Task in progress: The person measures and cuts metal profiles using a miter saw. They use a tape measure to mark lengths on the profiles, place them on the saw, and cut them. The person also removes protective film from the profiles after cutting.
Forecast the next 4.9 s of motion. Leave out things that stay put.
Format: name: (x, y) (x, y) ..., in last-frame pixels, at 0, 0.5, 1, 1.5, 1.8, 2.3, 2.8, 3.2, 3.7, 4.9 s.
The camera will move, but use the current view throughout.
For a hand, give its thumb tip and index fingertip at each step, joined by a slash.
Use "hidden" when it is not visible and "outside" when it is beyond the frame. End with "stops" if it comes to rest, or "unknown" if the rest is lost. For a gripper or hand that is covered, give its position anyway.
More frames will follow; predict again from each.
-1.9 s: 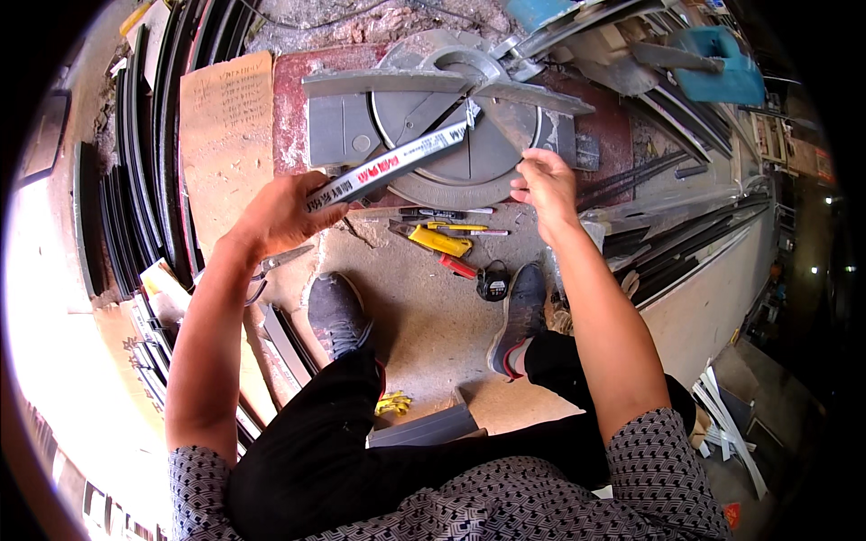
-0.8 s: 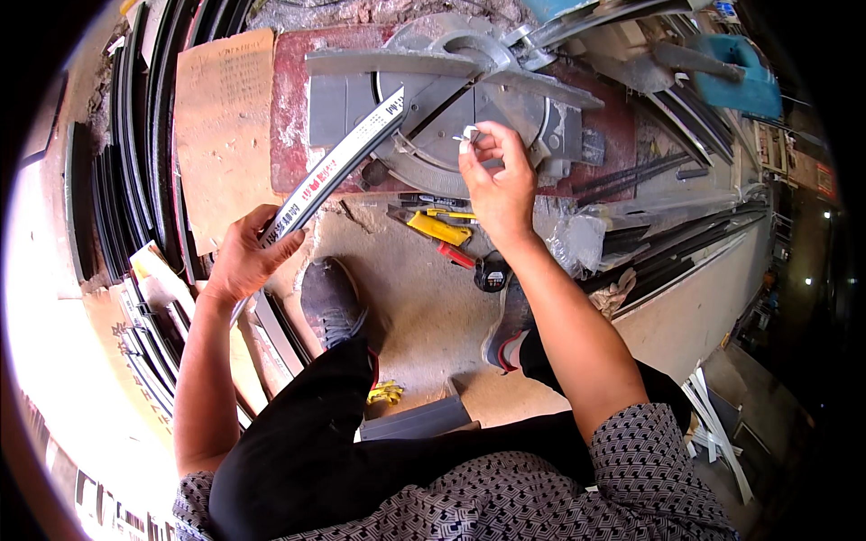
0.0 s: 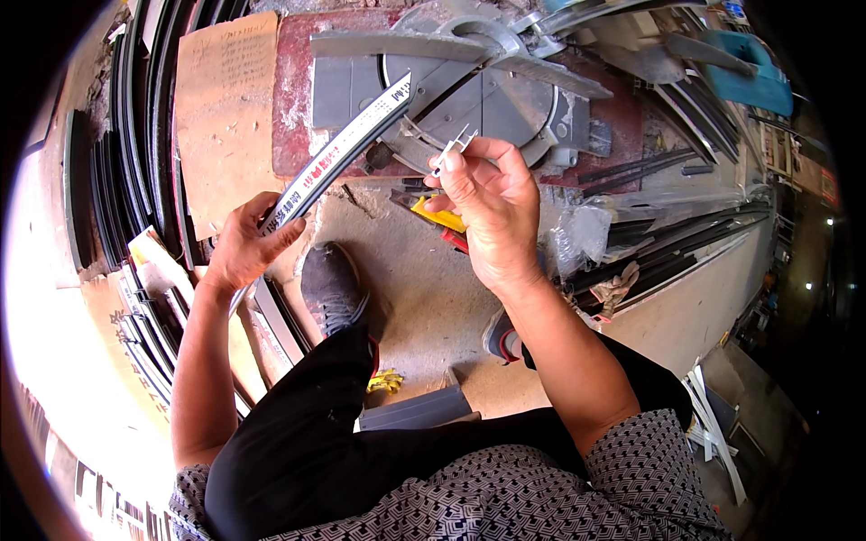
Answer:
grey metal profile with printed white film: (322, 168) (329, 175) (340, 185) (358, 191) (360, 188) (359, 191) (363, 195) stops
small triangular metal offcut: (453, 149) (453, 153) (464, 140) (472, 127) (474, 127) (479, 126) (484, 129) (485, 131) hidden (481, 144)
left hand: (305, 227)/(291, 210) (310, 236)/(297, 219) (313, 244)/(299, 227) (316, 255)/(301, 231) (316, 259)/(301, 233) (314, 264)/(304, 241) (313, 266)/(303, 246) stops
right hand: (447, 161)/(459, 149) (454, 160)/(460, 152) (458, 153)/(471, 147) (461, 141)/(481, 134) (458, 142)/(480, 132) (461, 143)/(485, 127) (468, 150)/(493, 127) (469, 153)/(495, 128) unknown

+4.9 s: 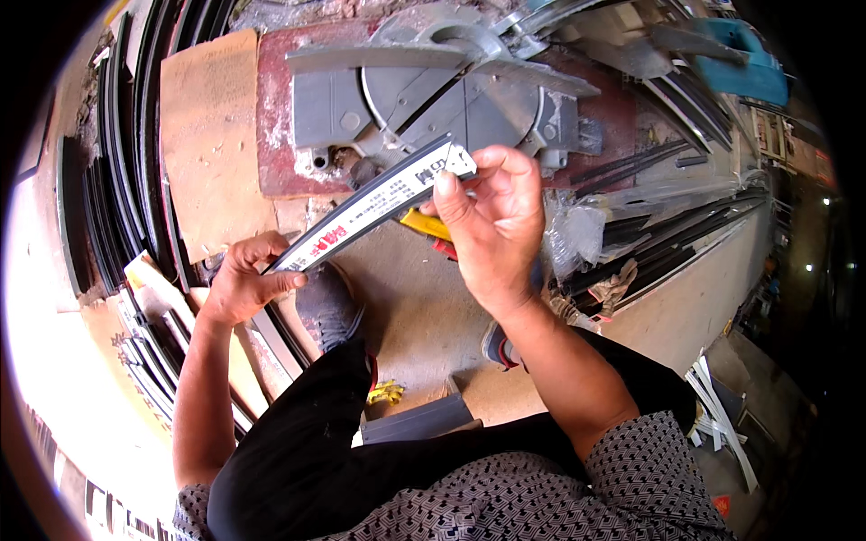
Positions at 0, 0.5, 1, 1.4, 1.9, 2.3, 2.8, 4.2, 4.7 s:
grey metal profile with printed white film: (352, 222) (322, 215) (250, 154) (182, 180) (226, 200) (225, 198) (264, 187) (330, 106) (328, 84)
left hand: (304, 284)/(291, 269) (297, 273)/(286, 263) (260, 223)/(251, 220) (196, 179)/(205, 178) (188, 171)/(195, 172) (200, 170)/(205, 174) (227, 172)/(247, 178) (310, 124)/(284, 97) (307, 103)/(281, 84)
right hand: (440, 185)/(472, 156) (537, 208)/(543, 203) (724, 101)/(719, 96) (458, 217)/(446, 219) (349, 280)/(351, 256) (362, 264)/(362, 254) (423, 205)/(423, 189) (426, 106)/(412, 123) (419, 101)/(409, 115)

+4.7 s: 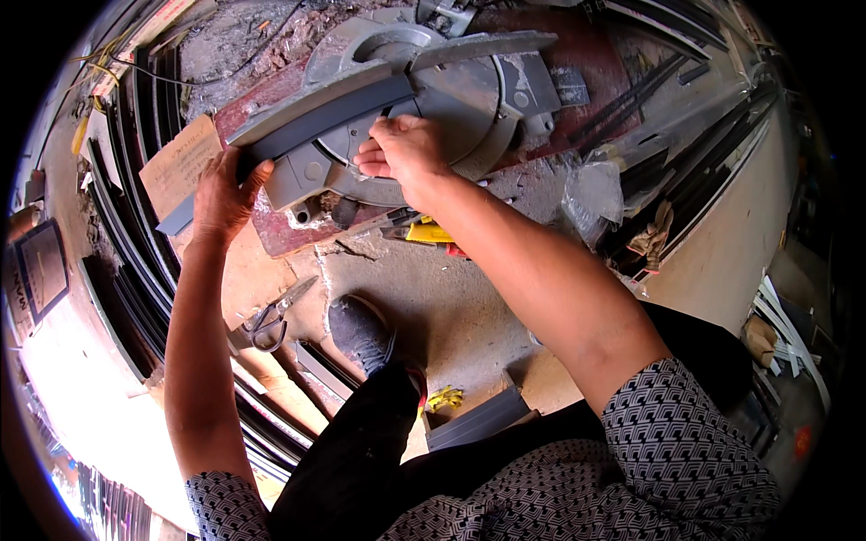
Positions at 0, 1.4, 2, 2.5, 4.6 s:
right hand: (375, 120)/(371, 136) (418, 229)/(416, 243) (426, 234)/(421, 242) (482, 201)/(477, 211) unknown

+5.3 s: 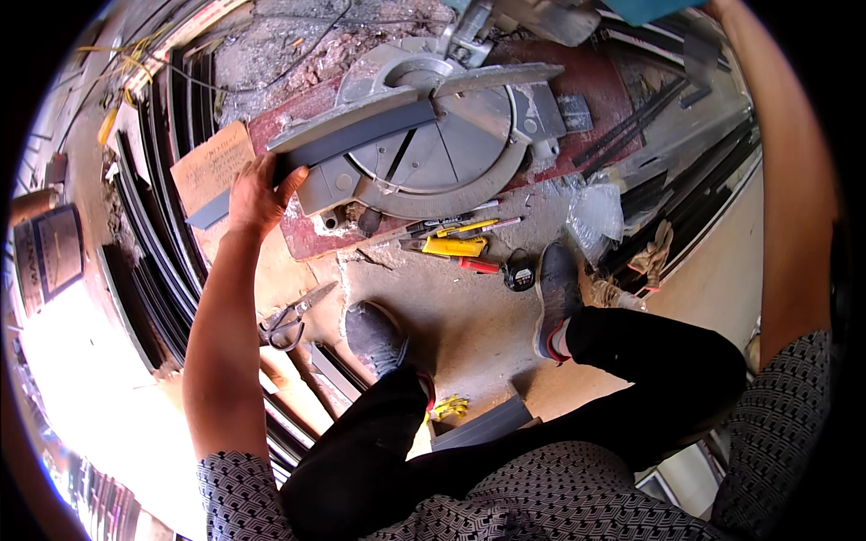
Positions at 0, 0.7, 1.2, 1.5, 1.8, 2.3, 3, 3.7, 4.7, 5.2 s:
miter saw with teal handle: hidden (597, 43) (543, 107) (529, 114) (516, 122) (505, 136) (491, 147) (484, 154) (472, 163) (474, 163)
left hand: (306, 172)/(281, 162) (303, 173)/(277, 165) (310, 167)/(284, 150) stops

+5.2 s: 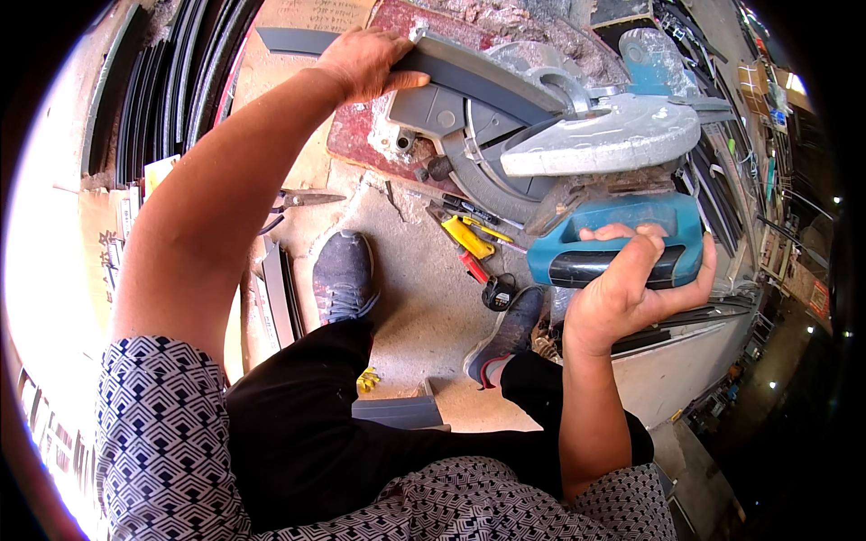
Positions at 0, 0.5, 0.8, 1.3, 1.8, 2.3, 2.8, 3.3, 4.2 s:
grey metal profile with printed white film: (418, 61) (416, 60) (417, 60) (418, 60) (417, 60) (417, 58) (414, 62) (397, 92) (385, 140)
miter saw with teal handle: (613, 208) (608, 209) (605, 209) (600, 208) (591, 209) (585, 209) (686, 196) (732, 177) (738, 173)
left hand: (423, 80)/(408, 42) (422, 79)/(407, 43) (422, 79)/(407, 42) (423, 80)/(407, 42) (423, 79)/(408, 42) (422, 78)/(408, 42) (419, 78)/(402, 44) (402, 110)/(373, 83) (343, 167)/(318, 130)
right hand: (647, 234)/(705, 232) (640, 233)/(701, 232) (633, 234)/(695, 233) (627, 234)/(690, 232) (614, 234)/(680, 234) (599, 232)/(671, 233) (755, 211)/(769, 206) (791, 173)/(777, 166) (789, 166)/(772, 156)

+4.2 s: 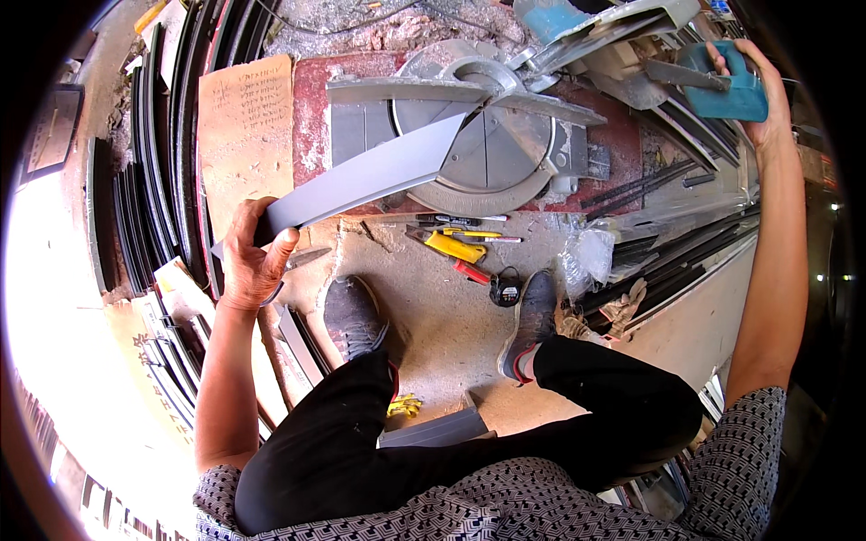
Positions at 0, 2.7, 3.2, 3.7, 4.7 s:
grey metal profile with printed white film: (338, 189) (307, 343) (295, 344) (297, 335) (297, 335)
miter saw with teal handle: (687, 74) hidden hidden hidden (571, 55)
black tape measure: (506, 288) (506, 288) (506, 288) (506, 288) (487, 299)
grey metal profile with printed white film: hidden (236, 383) (236, 383) (236, 383) (182, 361)
left hand: (303, 228)/(276, 203) (306, 370)/(294, 380) (301, 372)/(294, 383) (292, 365)/(287, 376) (219, 380)/(224, 386)

